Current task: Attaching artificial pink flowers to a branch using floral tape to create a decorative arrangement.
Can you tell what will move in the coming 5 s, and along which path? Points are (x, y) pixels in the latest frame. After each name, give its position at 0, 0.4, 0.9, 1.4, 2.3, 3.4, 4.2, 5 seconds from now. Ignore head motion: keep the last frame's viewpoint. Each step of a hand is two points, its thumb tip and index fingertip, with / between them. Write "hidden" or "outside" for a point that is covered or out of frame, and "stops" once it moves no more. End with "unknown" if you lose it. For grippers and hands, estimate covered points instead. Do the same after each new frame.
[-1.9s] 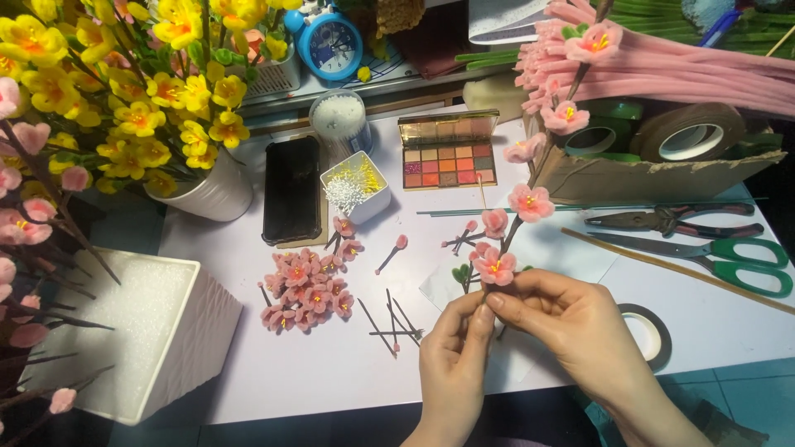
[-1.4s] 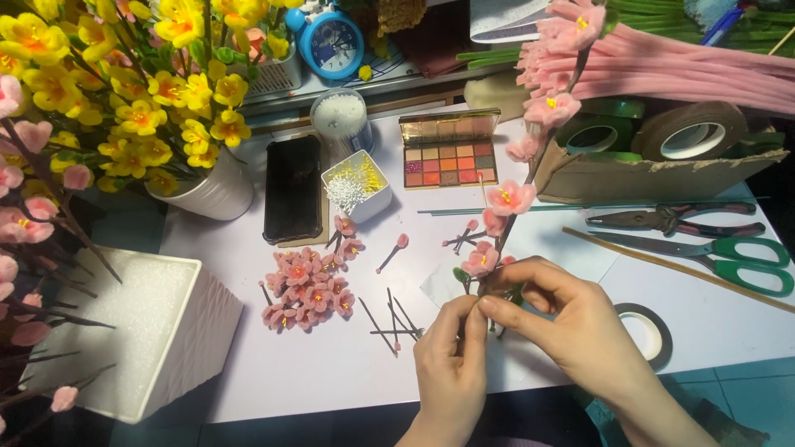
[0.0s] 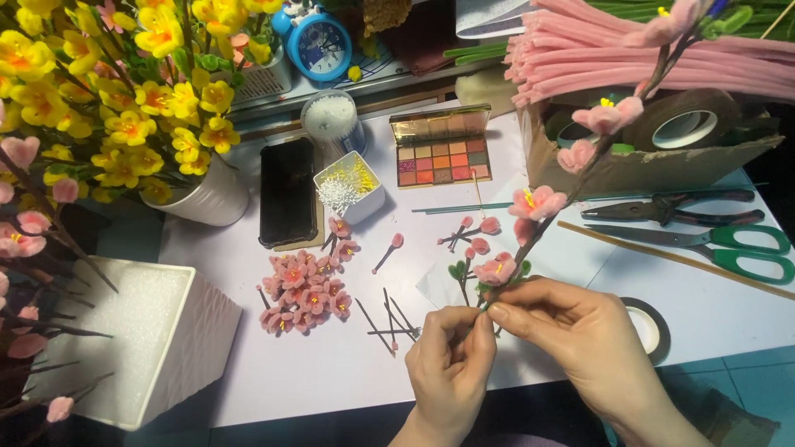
pink blossom branch: (578, 176) (554, 177) (618, 166) (592, 167) (652, 196) (524, 148) (607, 168) (611, 180)
left hand: (484, 322)/(478, 325) (508, 332)/(503, 346) (493, 326)/(501, 341) (498, 324)/(498, 320) (493, 317)/(491, 306) (506, 312)/(499, 321) (521, 332)/(529, 344) (525, 350)/(540, 368)
right hand: (499, 315)/(495, 306) (519, 332)/(513, 310) (511, 322)/(509, 313) (511, 306)/(503, 285) (505, 313)/(515, 306) (550, 307)/(535, 287) (528, 289)/(526, 263) (524, 337)/(525, 323)

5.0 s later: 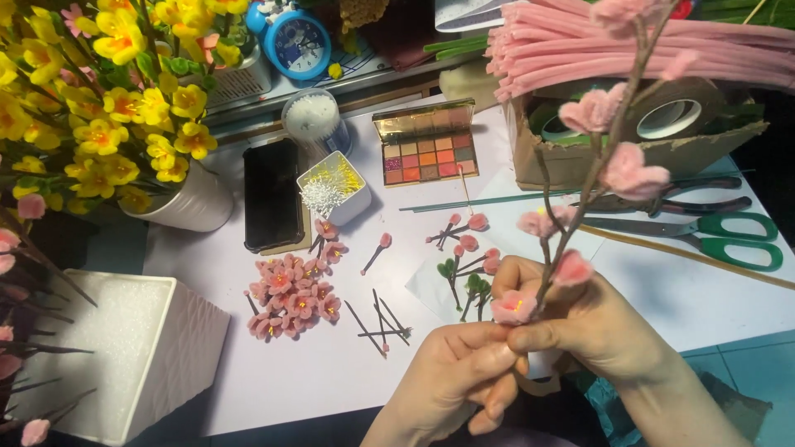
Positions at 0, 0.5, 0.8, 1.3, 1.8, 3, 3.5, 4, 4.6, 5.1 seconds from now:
pink blossom branch: (594, 174) (559, 150) (567, 156) (431, 169) (430, 174) (565, 171) (558, 167) (555, 166) (469, 165) (472, 162)
brown floral tape roll: (542, 369) (542, 369) (542, 369) (628, 314) (651, 290) (629, 293) stops
left hand: (511, 349)/(527, 366) (509, 308)/(521, 297) (506, 302)/(522, 315) (426, 319)/(447, 320) (427, 329)/(445, 345) (487, 332)/(508, 342) (501, 336)/(523, 349) (510, 342)/(529, 347) (472, 309)/(500, 308) (460, 304)/(468, 298)
right hand: (509, 337)/(511, 322) (496, 267)/(527, 264) (514, 285)/(512, 260) (632, 309)/(631, 284) (630, 284)/(623, 247) (494, 315)/(484, 304) (493, 307)/(508, 307) (491, 309)/(506, 302) (501, 332)/(507, 327) (517, 338)/(515, 339)

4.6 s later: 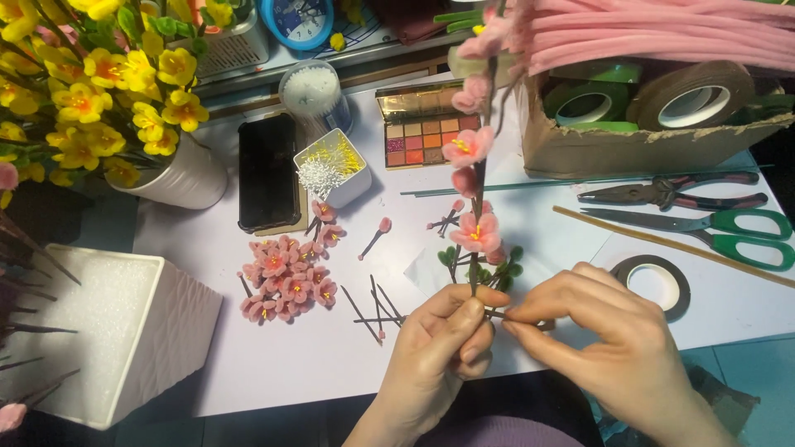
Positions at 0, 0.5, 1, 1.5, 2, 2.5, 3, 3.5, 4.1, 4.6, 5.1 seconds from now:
pink blossom branch: (481, 149) (483, 147) (483, 144) (497, 141) (547, 157) (618, 171) (596, 169) (581, 176) (609, 170) (587, 157) (579, 145)
left hand: (476, 304)/(505, 304) (463, 297)/(472, 291) (473, 293)/(477, 280) (473, 292)/(476, 277) (505, 316)/(501, 317) (526, 357)/(524, 359) (525, 353)/(528, 354) (521, 348)/(516, 358) (518, 343)/(514, 348) (524, 352)/(514, 358) (513, 346)/(514, 348)
right hand: (507, 329)/(513, 325) (521, 334)/(518, 335) (525, 319)/(513, 326) (530, 325)/(518, 344) (544, 318)/(507, 278) (505, 326)/(524, 329) (504, 318)/(532, 329) (505, 309)/(518, 323) (512, 312)/(504, 327) (511, 309)/(520, 312) (512, 312)/(508, 329)

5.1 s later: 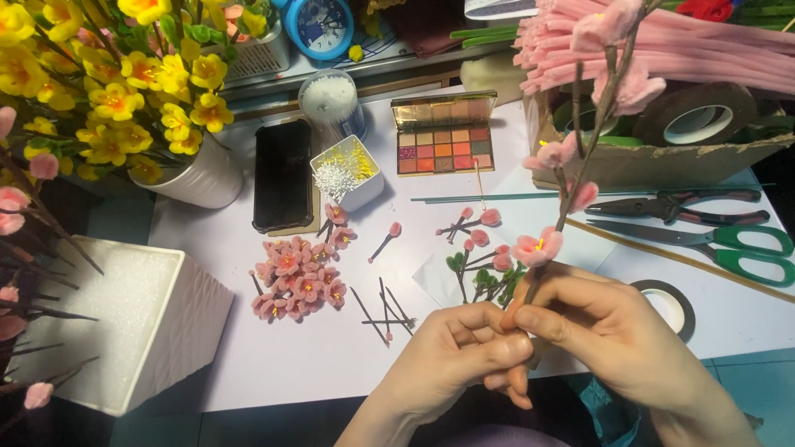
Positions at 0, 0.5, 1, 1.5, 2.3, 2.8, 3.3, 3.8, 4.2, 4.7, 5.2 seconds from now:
pink blossom branch: (589, 155) (590, 162) (582, 161) (652, 176) (642, 195) (622, 192) (652, 212) (575, 211) (640, 186) (652, 182) (633, 174)
left hand: (522, 346)/(522, 348) (523, 345)/(538, 349) (528, 346)/(538, 346) (521, 330)/(525, 336) (514, 340)/(514, 339) (511, 338)/(513, 339) (496, 315)/(506, 330) (487, 318)/(494, 312) (514, 324)/(510, 330) (519, 334)/(516, 327) (520, 338)/(527, 341)
right hand: (521, 313)/(516, 330) (519, 309)/(509, 313) (528, 304)/(520, 319) (526, 308)/(515, 299) (519, 317)/(536, 328) (527, 320)/(531, 303) (519, 342)/(521, 338) (533, 345)/(538, 344) (546, 322)/(523, 287) (534, 307)/(537, 309) (523, 312)/(526, 306)

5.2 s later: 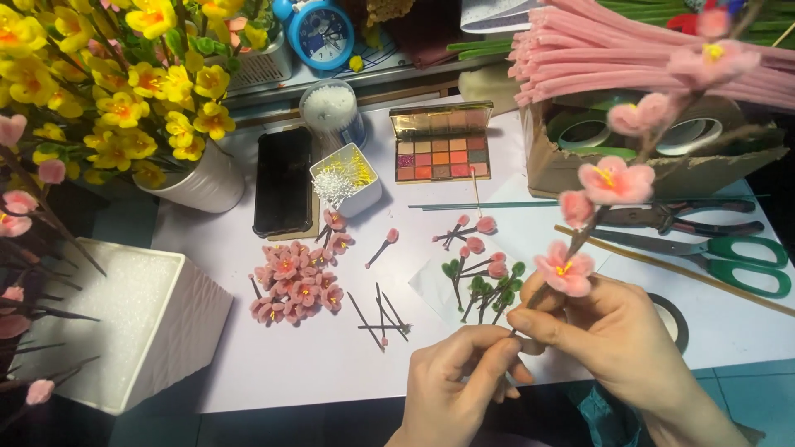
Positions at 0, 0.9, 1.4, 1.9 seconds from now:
pink blossom branch: (621, 186) (655, 231) (637, 210) (578, 190)
left hand: (510, 345)/(518, 348) (514, 353)/(519, 357) (524, 359)/(522, 368) (500, 332)/(510, 350)
right hand: (515, 319)/(518, 314) (516, 334)/(541, 332) (520, 338)/(516, 337) (518, 323)/(518, 320)

